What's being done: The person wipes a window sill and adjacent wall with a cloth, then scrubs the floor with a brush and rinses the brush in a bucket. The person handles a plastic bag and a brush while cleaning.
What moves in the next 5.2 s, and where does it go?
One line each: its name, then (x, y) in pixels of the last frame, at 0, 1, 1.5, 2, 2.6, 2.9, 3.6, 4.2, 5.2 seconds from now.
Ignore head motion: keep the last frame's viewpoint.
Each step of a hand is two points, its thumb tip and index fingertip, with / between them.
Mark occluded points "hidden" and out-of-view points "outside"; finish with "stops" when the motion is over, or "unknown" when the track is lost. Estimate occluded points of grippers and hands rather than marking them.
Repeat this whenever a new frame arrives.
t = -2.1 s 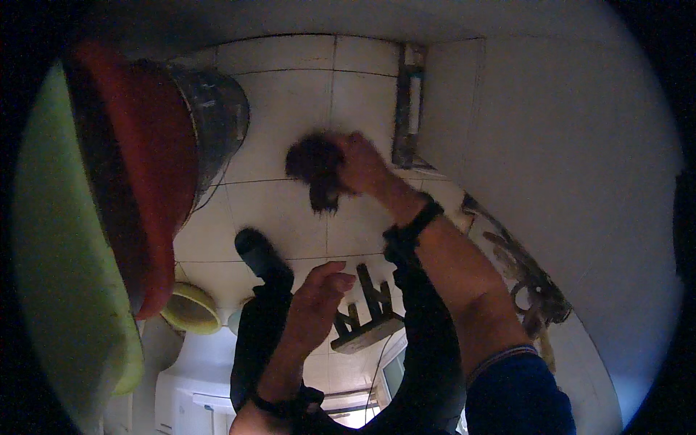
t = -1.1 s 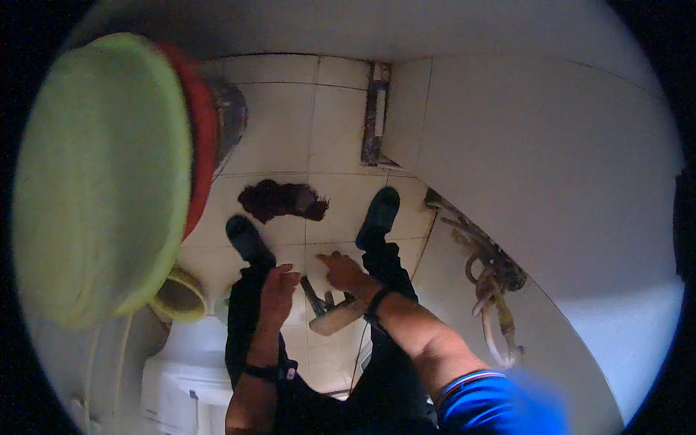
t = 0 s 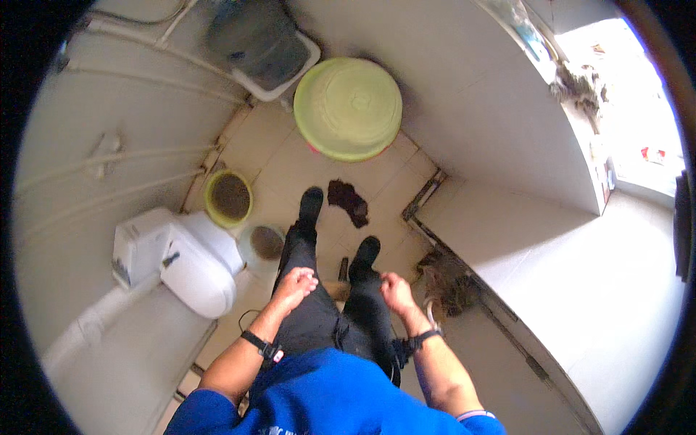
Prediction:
left hand: (309, 276)/(312, 273) (267, 310)/(273, 307) (275, 340)/(281, 338) (316, 368)/(322, 363) (300, 371)/(303, 369) (263, 367)/(268, 365) (245, 341)/(250, 340) (272, 343)/(275, 347) (270, 315)/(276, 311)
right hand: (386, 283)/(384, 274) (394, 304)/(394, 296) (402, 289)/(400, 279) (417, 258)/(412, 249) (409, 277)/(407, 267) (369, 307)/(372, 303) (371, 325)/(373, 321) (391, 307)/(398, 307) (344, 288)/(345, 281)

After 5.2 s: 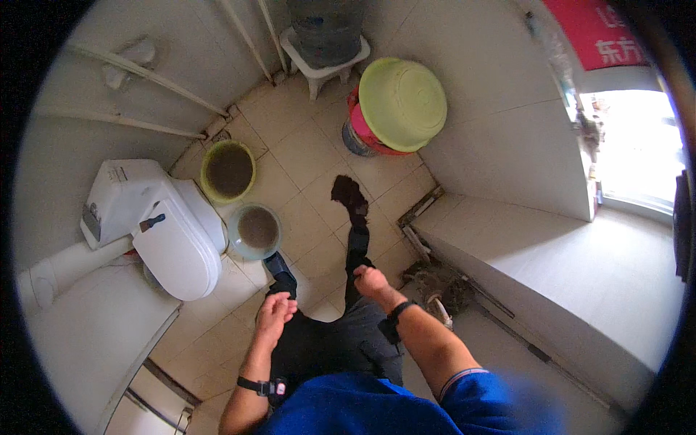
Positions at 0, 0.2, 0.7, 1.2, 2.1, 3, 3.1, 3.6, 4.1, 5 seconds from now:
dark maroon cleaning rag: (350, 197) (350, 197) (350, 197) (350, 197) (350, 197) (350, 197) (350, 197) (350, 197) (350, 197) (331, 197)
blue paint bucket stacked with red and green basins: (376, 122) (376, 122) (376, 122) (376, 122) (377, 141) (401, 167) (404, 172) (409, 184) (415, 184) (415, 184)
left hand: (284, 299)/(289, 295) (308, 302)/(310, 301) (305, 274)/(307, 276) (307, 276)/(310, 277) (311, 263)/(315, 263) (312, 261)/(316, 261) (312, 261)/(316, 262) (312, 260)/(316, 261) (310, 257)/(313, 257) (302, 254)/(307, 255)
right hand: (358, 279)/(357, 272) (356, 249)/(357, 240) (359, 208)/(369, 196) (356, 186)/(353, 170) (362, 131)/(365, 119) (398, 169)/(400, 154) (402, 176)/(403, 161) (407, 186)/(410, 175) (367, 197)/(373, 183) (343, 193)/(345, 185)

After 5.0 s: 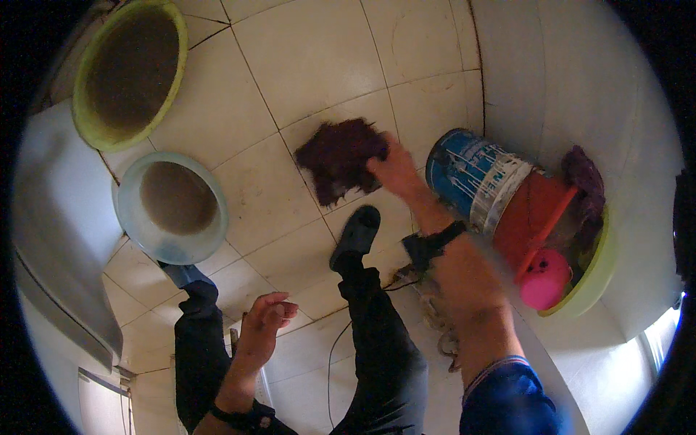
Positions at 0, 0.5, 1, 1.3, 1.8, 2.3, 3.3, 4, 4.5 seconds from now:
dark maroon cleaning rag: (340, 158) (309, 98) (262, 230) (278, 146) (246, 130) (283, 244) (305, 197) (397, 169) (280, 236)
left hand: (278, 306)/(283, 296) (278, 316)/(285, 304) (254, 306)/(262, 296) (256, 311)/(266, 297) (225, 320)/(238, 307) (234, 312)/(245, 299) (276, 328)/(281, 316) (272, 314)/(275, 305) (281, 320)/(284, 311)
right hand: (369, 158)/(373, 139) (309, 125)/(327, 96) (272, 246)/(266, 229) (293, 153)/(293, 126) (253, 156)/(248, 139) (299, 255)/(294, 237) (307, 225)/(306, 212) (393, 198)/(404, 182) (280, 257)/(282, 244)

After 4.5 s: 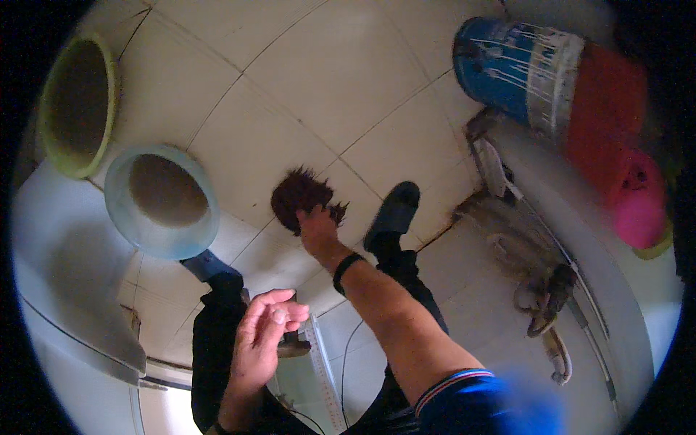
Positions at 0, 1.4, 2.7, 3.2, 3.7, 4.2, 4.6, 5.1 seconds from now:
dark maroon cleaning rag: (302, 198) (341, 229) (460, 177) (450, 181) (342, 190) (332, 241) (437, 205) (429, 198)
left hand: (281, 307)/(289, 293) (271, 306)/(279, 294) (314, 305)/(306, 298) (315, 311)/(311, 304) (308, 317)/(309, 307) (288, 312)/(292, 301) (294, 312)/(296, 302) (303, 308)/(300, 303)
right hand: (305, 222)/(304, 206) (361, 254)/(356, 233) (456, 192)/(463, 178) (432, 195)/(455, 183) (334, 218)/(334, 198) (339, 261)/(339, 242) (431, 228)/(441, 209) (421, 209)/(443, 193)

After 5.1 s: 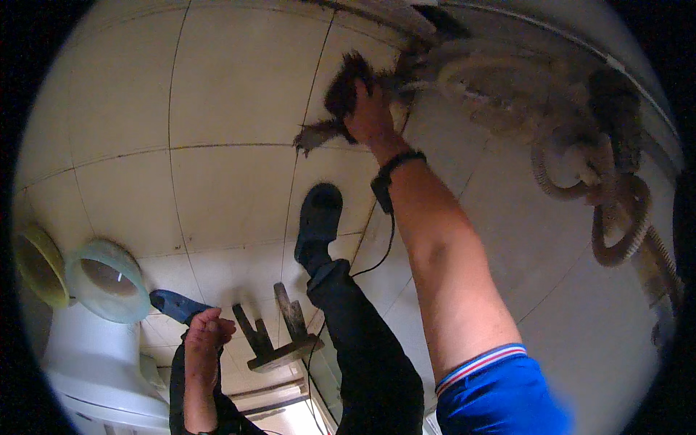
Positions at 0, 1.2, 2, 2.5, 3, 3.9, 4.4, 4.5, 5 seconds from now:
dark maroon cleaning rag: (347, 96) (355, 177) (356, 209) (380, 124) (317, 103) (344, 69) (230, 153) (212, 194) (223, 269)
left hand: (211, 320)/(217, 312) (227, 313)/(232, 306) (223, 315)/(228, 307) (221, 315)/(226, 307) (228, 322)/(233, 312) (222, 350)/(229, 337) (227, 361)/(234, 345) (222, 360)/(229, 344) (209, 336)/(218, 323)
right hand: (346, 115)/(361, 79) (365, 181)/(377, 163) (348, 218)/(363, 209) (380, 132)/(398, 117) (311, 131)/(319, 103) (360, 81)/(370, 56) (234, 196)/(227, 167) (220, 229)/(209, 205) (254, 285)/(243, 262)

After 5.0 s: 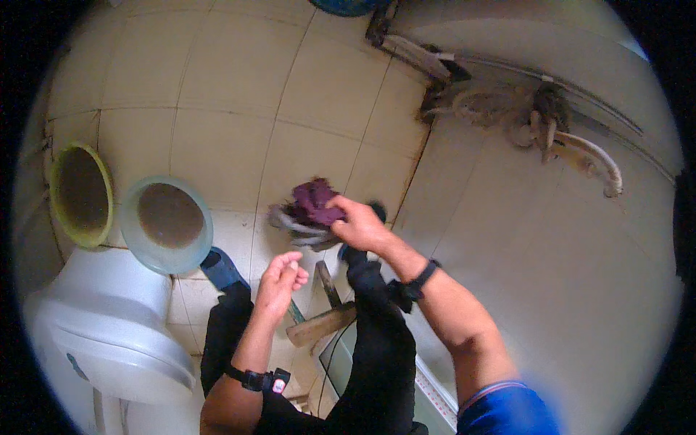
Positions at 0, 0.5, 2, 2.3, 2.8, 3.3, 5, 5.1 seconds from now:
dark maroon cleaning rag: (311, 211) (351, 123) (415, 148) (402, 199) (408, 156) (337, 197) (229, 216) (229, 216)
left hand: (292, 261)/(299, 253) (293, 283)/(299, 272) (322, 262)/(322, 261) (316, 265)/(317, 262) (316, 264)/(316, 261) (318, 263)/(319, 261) (230, 294)/(237, 281) (227, 294)/(233, 281)
right hand: (336, 224)/(329, 207) (335, 144)/(353, 119) (397, 160)/(404, 140) (380, 215)/(392, 196) (398, 153)/(416, 136) (299, 225)/(294, 204) (203, 205)/(208, 184) (203, 203)/(207, 184)

